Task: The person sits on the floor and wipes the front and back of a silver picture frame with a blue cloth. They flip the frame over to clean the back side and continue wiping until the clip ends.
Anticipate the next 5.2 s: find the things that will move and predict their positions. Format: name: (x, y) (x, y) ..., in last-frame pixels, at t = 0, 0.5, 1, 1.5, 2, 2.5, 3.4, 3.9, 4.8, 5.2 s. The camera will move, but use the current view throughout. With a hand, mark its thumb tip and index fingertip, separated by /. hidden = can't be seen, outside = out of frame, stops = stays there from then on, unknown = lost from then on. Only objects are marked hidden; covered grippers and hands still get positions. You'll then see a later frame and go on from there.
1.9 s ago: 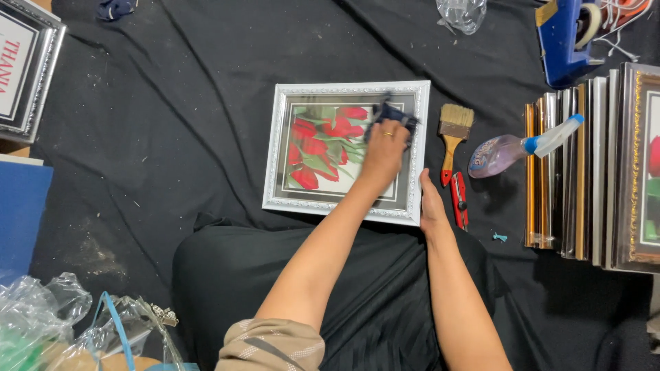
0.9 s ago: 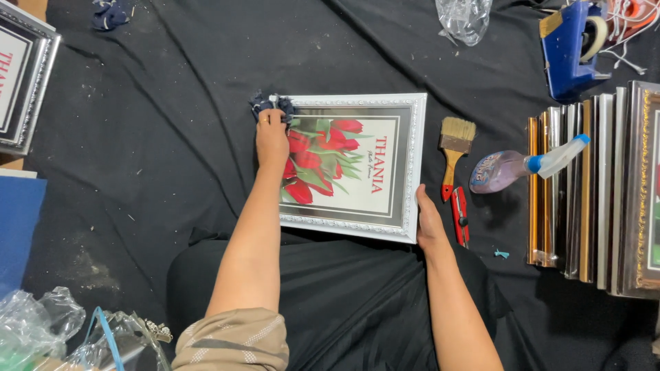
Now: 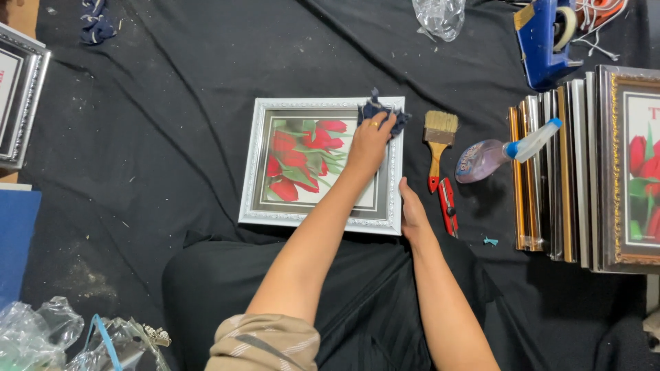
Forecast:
dark blue wiping cloth: (383, 113) (373, 202) (360, 102) (350, 200) (343, 110) (331, 195) (323, 198) (303, 113) (287, 116) (274, 205)
left hand: (390, 133)/(394, 116) (373, 223)/(384, 217) (364, 116)/(370, 99) (345, 218)/(360, 208) (344, 122)/(353, 107) (323, 208)/(341, 197) (318, 215)/(326, 207) (304, 122)/(306, 114) (285, 123)/(287, 115) (272, 210)/(274, 208)

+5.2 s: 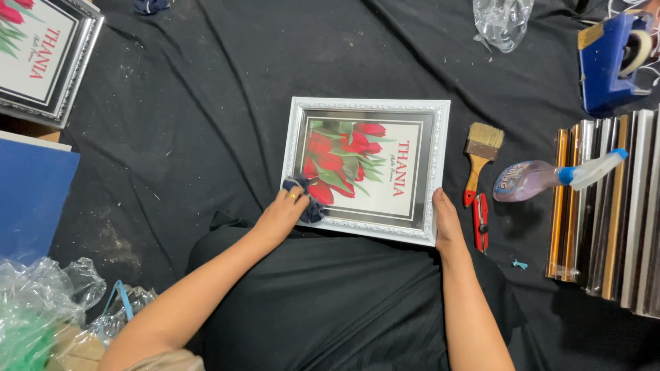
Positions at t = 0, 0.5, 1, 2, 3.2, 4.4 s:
dark blue wiping cloth: (303, 200) (314, 105) (299, 195) (329, 190) (388, 102) (407, 191)
left hand: (300, 205)/(303, 203) (315, 106)/(317, 100) (298, 204)/(302, 206) (325, 201)/(334, 198) (389, 111)/(394, 104) (406, 205)/(419, 200)

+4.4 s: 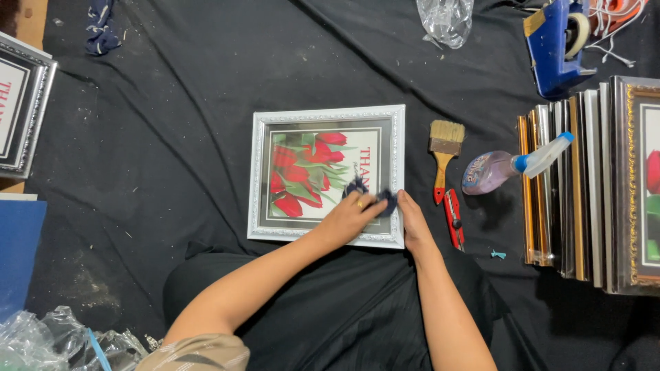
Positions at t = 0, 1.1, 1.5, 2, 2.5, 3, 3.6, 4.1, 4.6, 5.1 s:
dark blue wiping cloth: (371, 197) (320, 214) (331, 215) (270, 191) (382, 178) (303, 154) (254, 140) (305, 128) (347, 123) (378, 173)
left hand: (373, 211)/(384, 204) (315, 225)/(325, 224) (345, 211)/(343, 212) (268, 197)/(270, 188) (384, 193)/(394, 184) (311, 164)/(313, 157) (261, 152)/(261, 141) (313, 138)/(316, 138) (354, 131)/(361, 130) (378, 189)/(392, 178)

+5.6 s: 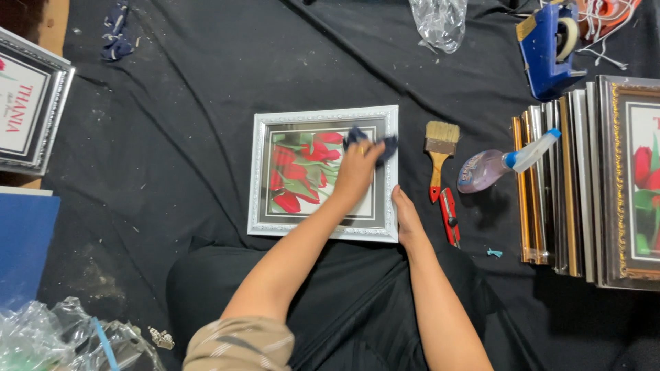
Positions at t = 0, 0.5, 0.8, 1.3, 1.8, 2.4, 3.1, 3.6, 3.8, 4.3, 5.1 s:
dark blue wiping cloth: (371, 145) (342, 184) (343, 117) (334, 207) (317, 132) (296, 155) (272, 207) (290, 127) (345, 129) (285, 137) (343, 190)
left hand: (373, 155)/(383, 148) (337, 196)/(353, 189) (342, 127)/(345, 115) (328, 221)/(344, 212) (315, 142)/(322, 138) (291, 160)/(300, 153) (264, 217)/(271, 213) (299, 131)/(303, 129) (352, 140)/(357, 133) (293, 138)/(294, 142) (351, 201)/(356, 195)
right hand: (392, 181)/(385, 179) (392, 181)/(385, 179) (394, 180)/(389, 179) (393, 178)/(387, 177) (389, 177)/(388, 177) (389, 180)/(388, 179) (386, 177)/(387, 178) (382, 176)/(385, 178) (381, 174)/(383, 175) (383, 177)/(382, 177) (387, 189)/(383, 186)

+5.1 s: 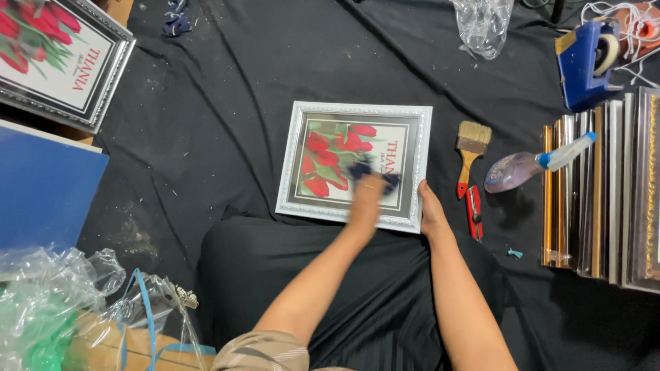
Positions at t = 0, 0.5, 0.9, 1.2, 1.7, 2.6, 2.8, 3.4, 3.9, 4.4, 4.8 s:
silver-white picture frame with tulip print: (356, 164) (356, 167) (354, 168) (350, 174) (338, 181) (326, 121) (310, 111) (357, 145) (359, 153) stops
dark blue wiping cloth: (373, 176) (299, 186) (387, 198) (383, 200) (361, 203) (403, 213) (414, 210) (428, 200) (424, 189) (439, 192) (435, 205)
left hand: (380, 187)/(386, 182) (302, 194)/(304, 192) (406, 243)/(411, 208) (386, 234)/(402, 207) (382, 237)/(374, 218) (343, 147)/(333, 127) (271, 134)/(263, 114) (278, 166)/(289, 152) (293, 182)/(299, 191) (303, 189)/(274, 189) (328, 201)/(284, 168)
right hand: (421, 175)/(414, 174) (422, 183)/(417, 178) (432, 183)/(410, 189) (423, 191)/(407, 197) (364, 220)/(359, 203) (413, 198)/(409, 196) (443, 191)/(414, 192) (418, 194)/(433, 185) (417, 196)/(430, 177) (429, 189)/(452, 180) (523, 135)/(579, 141)

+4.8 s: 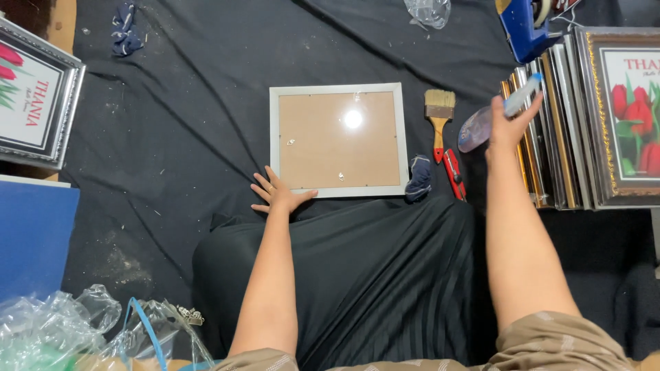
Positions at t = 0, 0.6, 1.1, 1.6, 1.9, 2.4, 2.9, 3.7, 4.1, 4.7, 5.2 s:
dark blue wiping cloth: (419, 178) (419, 178) (419, 178) (419, 178) (421, 174) (380, 143) (292, 143) (303, 163) (345, 161) (378, 167) (288, 171)
clear spray bottle with blue nozzle: (487, 124) (389, 180) (420, 184) (485, 135) stops
left hand: (316, 192)/(266, 168) (317, 198)/(266, 165) (317, 197)/(266, 164) (317, 197)/(265, 165) (317, 195)/(268, 162) (272, 158)/(238, 159) stops
right hand: (489, 95)/(540, 91) (359, 130)/(368, 145) (400, 130)/(409, 145) (487, 117)/(537, 101) (428, 154)/(433, 151) (385, 147)/(385, 133) (293, 162)/(280, 151) (310, 177)/(298, 169) (343, 178)/(332, 170) (385, 182)/(376, 178) (293, 190)/(285, 187)

